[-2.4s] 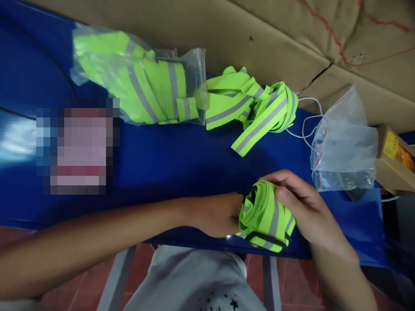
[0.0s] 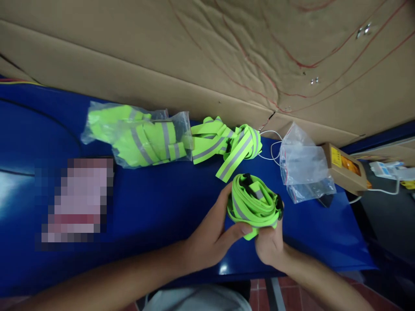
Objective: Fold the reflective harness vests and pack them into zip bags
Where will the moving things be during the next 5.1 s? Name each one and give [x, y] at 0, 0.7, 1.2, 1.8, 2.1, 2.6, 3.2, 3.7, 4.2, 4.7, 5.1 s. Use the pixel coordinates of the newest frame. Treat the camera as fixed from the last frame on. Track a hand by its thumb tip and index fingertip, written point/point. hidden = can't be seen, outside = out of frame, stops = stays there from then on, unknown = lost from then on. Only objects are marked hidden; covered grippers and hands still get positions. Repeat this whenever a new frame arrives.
rolled neon reflective harness vest: [254, 203] [237, 192] [234, 196] [246, 215] [245, 212] [243, 210] [239, 211] [237, 203] [232, 196] [232, 189] [238, 189]
clear zip bag: [305, 164] [305, 164] [305, 164] [256, 161] [260, 162] [262, 163] [259, 166] [256, 165] [258, 164] [248, 149] [240, 145]
left hand: [249, 225]/[242, 182] [239, 192]/[233, 184] [234, 189]/[235, 184] [252, 213]/[248, 205] [251, 211]/[248, 201] [247, 217]/[241, 177] [245, 208]/[240, 194] [236, 194]/[231, 188] [233, 190]/[223, 185] [228, 185]/[221, 166] [230, 194]/[226, 175]
right hand: [263, 228]/[260, 187] [253, 193]/[231, 184] [257, 194]/[241, 185] [260, 188]/[253, 185] [261, 190]/[254, 188] [259, 190]/[254, 190] [258, 195]/[252, 193] [260, 196]/[254, 192] [254, 207]/[245, 203] [246, 213]/[248, 218] [241, 200]/[235, 187]

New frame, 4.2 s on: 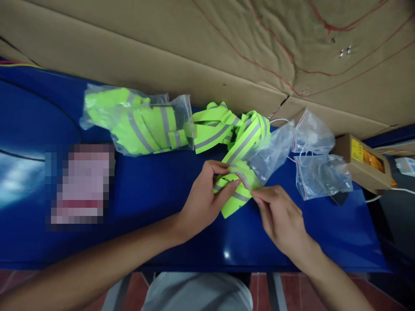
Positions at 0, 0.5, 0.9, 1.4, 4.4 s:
rolled neon reflective harness vest: [236, 188] [236, 181] [243, 181] [238, 184] [245, 193]
clear zip bag: [267, 155] [253, 138] [244, 133] [222, 140] [263, 196]
left hand: [237, 182]/[227, 176] [232, 176]/[224, 156] [233, 187]/[230, 165] [247, 182]/[245, 168] [252, 237]/[260, 169]
right hand: [259, 202]/[250, 197] [250, 207]/[252, 212] [246, 194]/[240, 179] [245, 193]/[239, 178] unknown

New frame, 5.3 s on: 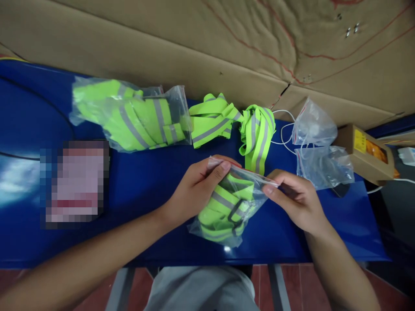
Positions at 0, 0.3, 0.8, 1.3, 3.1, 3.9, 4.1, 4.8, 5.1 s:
rolled neon reflective harness vest: [226, 207] [227, 203] [230, 209] [230, 214] [226, 245] [227, 233] [227, 235] [227, 229] [227, 226]
clear zip bag: [230, 202] [230, 198] [234, 204] [234, 208] [231, 239] [231, 227] [231, 229] [229, 223] [229, 221]
left hand: [233, 160]/[239, 169] [231, 158]/[237, 167] [234, 167]/[243, 172] [240, 173]/[247, 178] [257, 234]/[255, 175] [242, 185]/[240, 193] [242, 189]/[242, 197] [245, 186]/[242, 193] [237, 173]/[238, 188]
right hand: [263, 188]/[269, 194] [266, 180]/[267, 183] [263, 186]/[267, 190] [263, 187]/[267, 192] [247, 204]/[250, 206] [249, 198]/[251, 200] [249, 198]/[251, 203] [248, 198]/[248, 196] [250, 188]/[255, 193]

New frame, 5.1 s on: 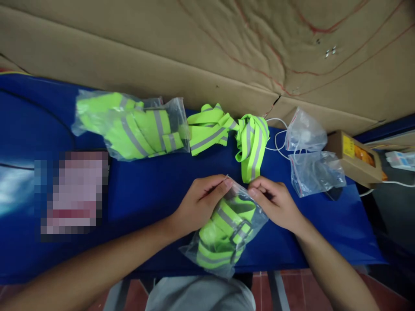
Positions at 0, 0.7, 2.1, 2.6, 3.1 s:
rolled neon reflective harness vest: [225, 232] [287, 106] [190, 125] stops
clear zip bag: [226, 226] [302, 99] [191, 130] stops
neon reflective harness vest with black buckle: [209, 128] [209, 128] [210, 138] [218, 209] [248, 201]
left hand: [234, 179]/[235, 193] [241, 204]/[245, 186] [236, 200]/[233, 203] [203, 151]/[213, 143] [233, 228]/[247, 181]
right hand: [247, 194]/[251, 198] [317, 132]/[309, 131] [204, 143]/[204, 116] [228, 208]/[215, 186] [244, 194]/[236, 179]

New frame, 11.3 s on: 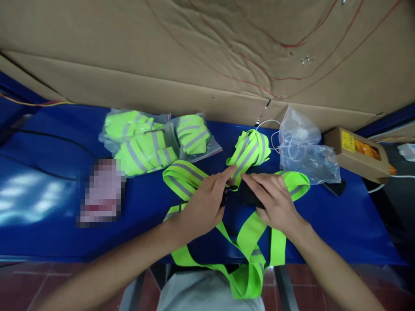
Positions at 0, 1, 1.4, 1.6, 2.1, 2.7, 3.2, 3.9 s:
neon reflective harness vest with black buckle: [240, 225] [237, 231] [238, 234] [240, 250] [234, 232] [237, 209] [239, 211] [247, 229]
left hand: [218, 201]/[238, 168] [217, 210]/[246, 183] [225, 210]/[243, 178] [236, 211]/[257, 163] [245, 214]/[250, 181] [237, 206]/[247, 211] [254, 223]/[259, 204] [262, 247]/[268, 214]
right hand: [260, 200]/[242, 178] [250, 205]/[228, 188] [259, 250]/[242, 189] [276, 272]/[240, 189] [265, 203]/[248, 151] [261, 210]/[241, 163] [247, 197]/[245, 180] [250, 226]/[250, 203]

